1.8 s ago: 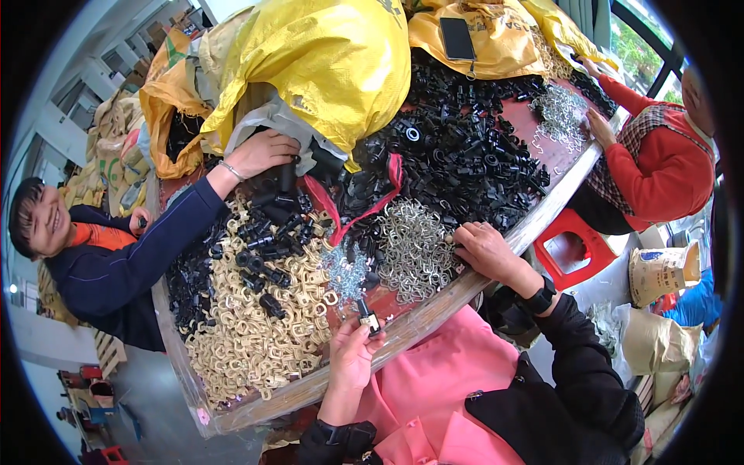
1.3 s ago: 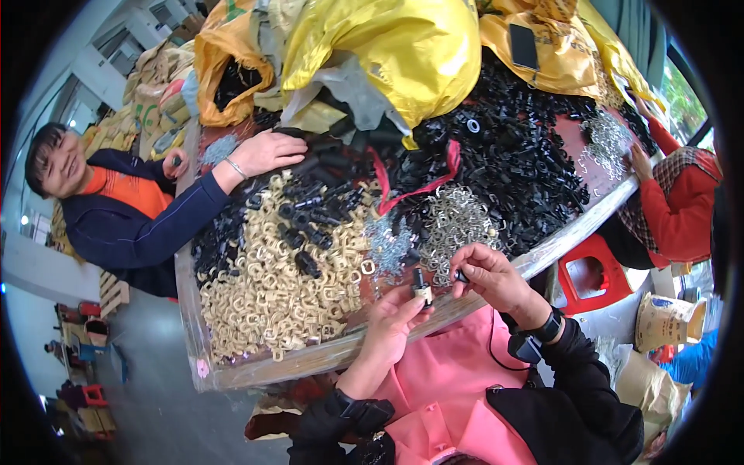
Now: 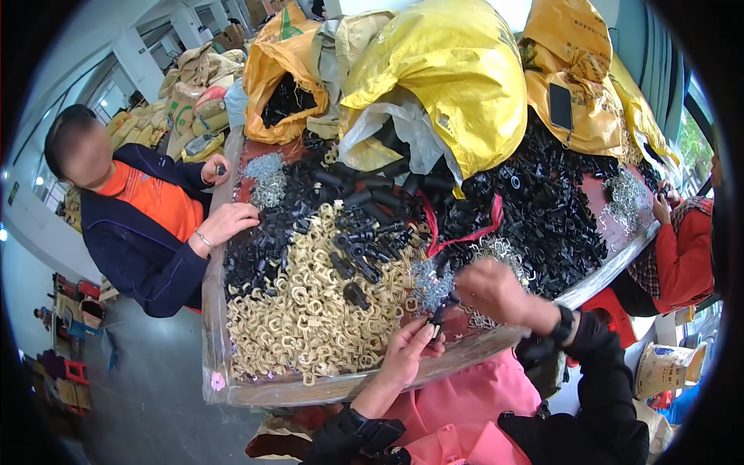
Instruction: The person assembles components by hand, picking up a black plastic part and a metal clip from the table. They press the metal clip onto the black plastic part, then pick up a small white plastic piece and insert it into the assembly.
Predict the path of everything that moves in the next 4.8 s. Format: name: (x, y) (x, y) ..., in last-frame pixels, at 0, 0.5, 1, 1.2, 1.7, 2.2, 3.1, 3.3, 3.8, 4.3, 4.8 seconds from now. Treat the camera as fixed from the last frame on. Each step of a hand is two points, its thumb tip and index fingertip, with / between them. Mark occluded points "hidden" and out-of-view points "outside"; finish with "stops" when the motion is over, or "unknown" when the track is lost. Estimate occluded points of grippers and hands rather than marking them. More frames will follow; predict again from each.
black plastic stem part with cream insert: (436, 323) (418, 332) (439, 329) (459, 339) (457, 358) hidden hidden hidden hidden hidden hidden
black cylindrical handle sleeve: hidden (437, 189) (564, 252) (501, 332) (484, 356) (473, 359) (468, 355) (472, 356) (555, 327) hidden hidden
left hand: (429, 328)/(441, 325) (410, 331)/(418, 323) (428, 333)/(435, 321) (444, 338)/(449, 326) (461, 360)/(460, 346) (459, 358)/(458, 343) (459, 361)/(451, 321) (465, 359)/(453, 316) (471, 347)/(460, 321) (406, 307)/(398, 283) (363, 305)/(357, 289)
right hand: (459, 290)/(459, 280) (444, 202)/(445, 187) (565, 257)/(549, 244) (497, 344)/(493, 317) (482, 373)/(475, 346) (469, 374)/(467, 346) (465, 385)/(466, 325) (470, 389)/(463, 326) (558, 337)/(543, 310) (558, 309)/(562, 295) (501, 302)/(500, 296)

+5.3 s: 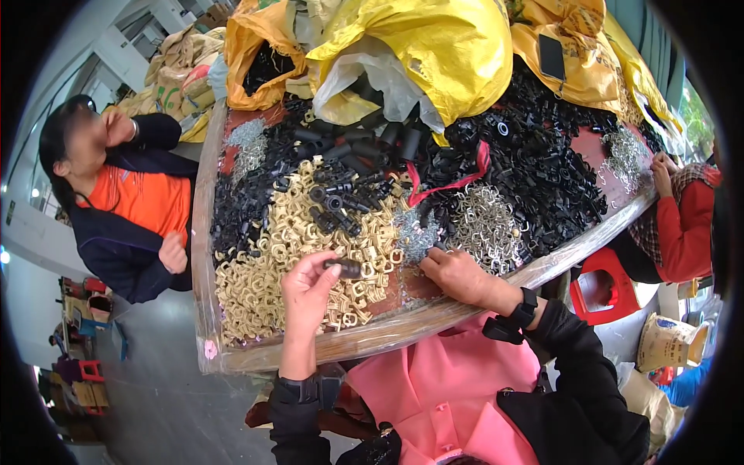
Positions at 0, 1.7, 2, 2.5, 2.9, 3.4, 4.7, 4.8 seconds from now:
black plastic stem part: (342, 269) (427, 298) (418, 296) (430, 297) (440, 295) (445, 304) (442, 282) (443, 283)
left hand: (334, 266)/(332, 254) (441, 294)/(436, 290) (435, 292)/(435, 293) (430, 295)/(439, 290) (427, 297)/(441, 286) (436, 310)/(446, 297) (432, 291)/(442, 285) (434, 289)/(443, 282)
right hand: (430, 277)/(436, 269) (444, 282)/(437, 275) (446, 296)/(444, 293) (453, 296)/(454, 291) (454, 306)/(453, 297) (454, 320)/(451, 310) (486, 246)/(482, 239) (483, 248)/(479, 242)

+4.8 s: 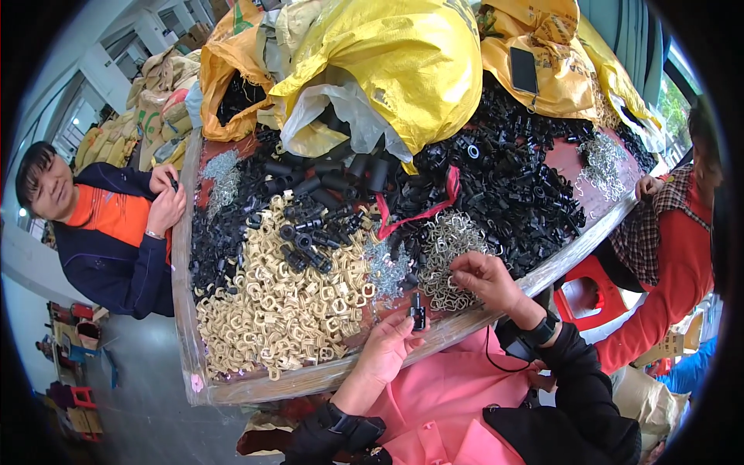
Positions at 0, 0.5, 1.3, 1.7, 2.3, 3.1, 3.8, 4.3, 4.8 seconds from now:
black plastic stem part: (417, 313) (417, 308) (426, 317) (385, 319) (367, 310) (407, 347) (396, 324) (404, 321) (404, 321)
silver metal clip: (451, 277) (431, 310) hidden hidden hidden hidden hidden hidden hidden
cream plastic ring insert: (367, 291) (367, 291) (367, 291) (367, 291) (383, 315) (416, 339) (399, 332) (406, 328) (405, 329)
left hand: (408, 319)/(418, 311) (407, 316)/(418, 307) (419, 326)/(428, 314) (382, 329)/(388, 318) (358, 321)/(371, 310) (392, 336)/(411, 336) (392, 335)/(402, 327) (398, 329)/(406, 321) (398, 331)/(405, 321)
right hand: (457, 275)/(453, 269) (439, 316)/(437, 310) (439, 327)/(441, 321) (416, 315)/(420, 307) (395, 313)/(386, 304) (425, 348)/(410, 331) (495, 265)/(493, 254) (493, 241)/(495, 231) (496, 241)/(495, 238)

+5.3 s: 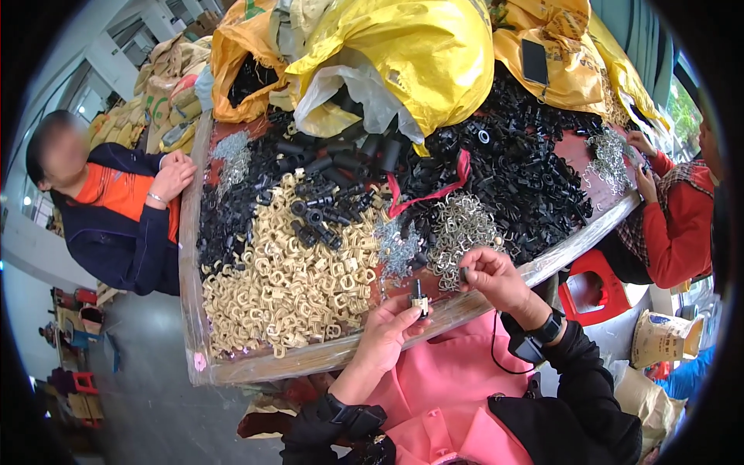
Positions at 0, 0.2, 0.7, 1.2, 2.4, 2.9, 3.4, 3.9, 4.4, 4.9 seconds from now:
black plastic stem part: (418, 300) (421, 299) (424, 298) (408, 296) (409, 296) (414, 298) (426, 312) (421, 325) hidden hidden
cream plastic ring insert: (421, 306) (425, 307) (424, 307) (408, 304) hidden hidden (419, 315) (422, 325) hidden hidden
small black plastic piece: (464, 274) (449, 295) (432, 303) hidden hidden hidden hidden hidden hidden hidden
black cylindrical handle sleeve: (389, 155) (389, 155) (389, 155) (389, 155) (447, 265) (468, 247) (453, 305) (445, 323) (435, 316) (445, 328)
left hand: (413, 308)/(419, 299) (418, 310)/(423, 298) (422, 311)/(426, 295) (401, 304)/(412, 295) (396, 299)/(403, 285) (402, 301)/(408, 291) (410, 313)/(416, 306) (426, 326)/(426, 318) (421, 312)/(410, 281) (437, 339)/(420, 286)
right hand: (469, 271)/(464, 264) (454, 297)/(446, 285) (436, 315)/(432, 295) (435, 274)/(431, 260) (461, 282)/(467, 270) (488, 221)/(473, 232) (449, 323)/(439, 291) (446, 338)/(429, 311) (434, 343)/(416, 296) (447, 358)/(416, 316)

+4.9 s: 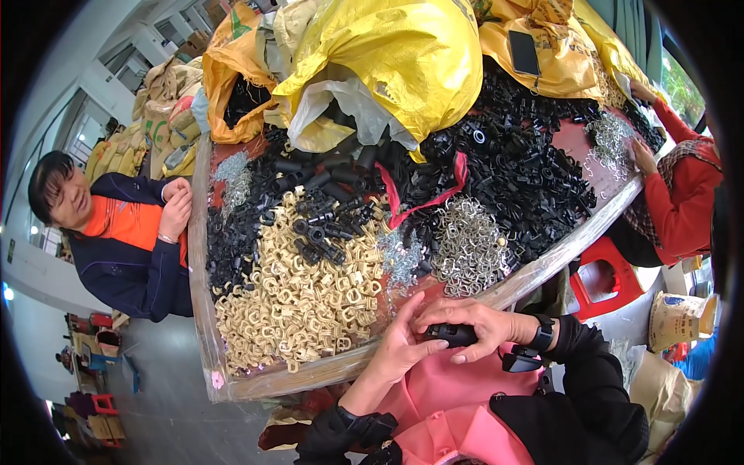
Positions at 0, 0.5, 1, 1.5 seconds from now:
black cylindrical handle sleeve: (451, 335) (475, 330) hidden hidden
left hand: (445, 345)/(426, 293) (455, 340)/(438, 295) (412, 293)/(402, 267) (341, 241)/(339, 231)
right hand: (455, 364)/(422, 325) (471, 350)/(455, 329) (522, 299)/(515, 277) (480, 299)/(474, 283)

